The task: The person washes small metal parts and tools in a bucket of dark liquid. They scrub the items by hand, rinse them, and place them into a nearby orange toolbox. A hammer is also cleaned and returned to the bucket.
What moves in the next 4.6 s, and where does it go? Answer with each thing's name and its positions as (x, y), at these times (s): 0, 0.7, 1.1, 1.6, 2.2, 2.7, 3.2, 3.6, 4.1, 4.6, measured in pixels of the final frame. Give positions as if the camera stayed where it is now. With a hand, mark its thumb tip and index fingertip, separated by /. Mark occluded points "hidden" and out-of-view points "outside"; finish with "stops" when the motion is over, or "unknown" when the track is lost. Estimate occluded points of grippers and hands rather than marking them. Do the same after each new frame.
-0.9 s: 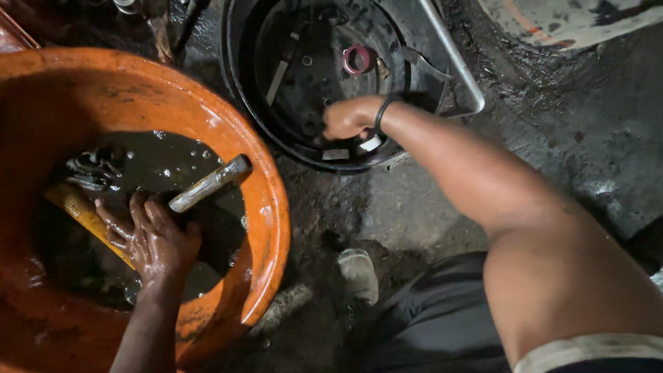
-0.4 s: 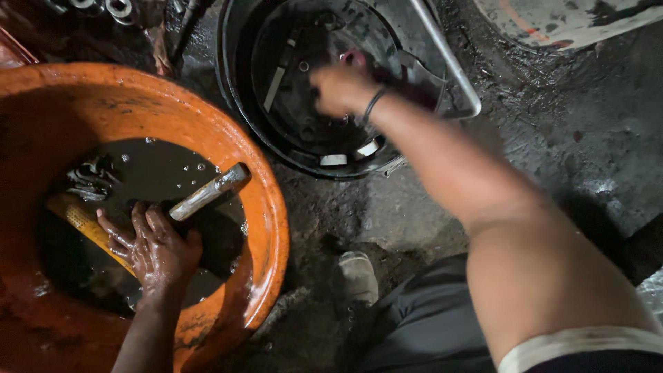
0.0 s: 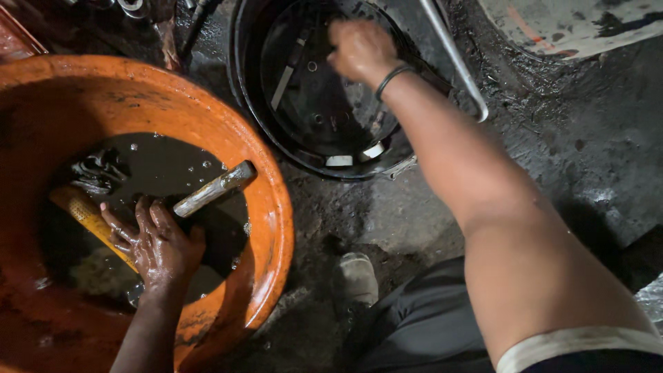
curved steel knife blade: hidden hidden hidden hidden hidden (341, 90) (191, 185) (151, 263) (59, 274) (42, 245)
flat metal blade with purple handle: (286, 79) (304, 84) (408, 28) hidden hidden (332, 91) (164, 185) (120, 243) (169, 221) (147, 259)
left hand: (195, 228)/(160, 202) (198, 228)/(160, 201) (194, 227)/(154, 203) (195, 230)/(150, 198) (192, 232)/(153, 200) (193, 236)/(153, 203) (163, 224)/(122, 204) (95, 237)/(102, 230) (26, 288)/(21, 283) (60, 294)/(56, 278)
right hand: (335, 63)/(341, 52) (311, 64)/(312, 64) (390, 5)/(394, 11) (393, 54)/(397, 55) (381, 49)/(397, 36) (319, 88)/(323, 86) (171, 191)/(161, 184) (120, 259)/(106, 253) (179, 221)/(171, 216) (150, 248)/(162, 241)

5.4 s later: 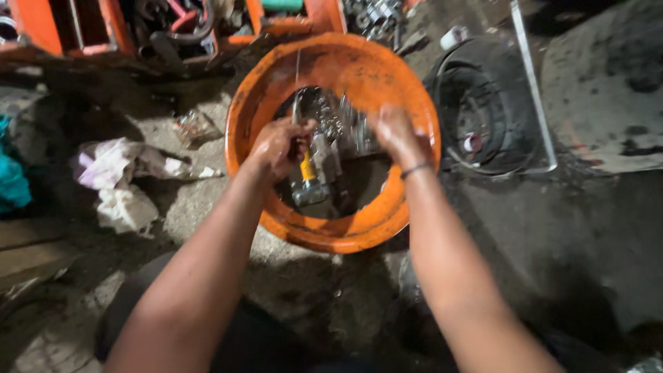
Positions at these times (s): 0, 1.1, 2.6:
curved steel knife blade: (297, 102) (336, 117) (326, 124)
left hand: (311, 126)/(311, 125) (332, 128)/(349, 141) (316, 140)/(333, 147)
right hand: (368, 120)/(376, 128) (340, 141)/(348, 137) (323, 161)/(326, 160)

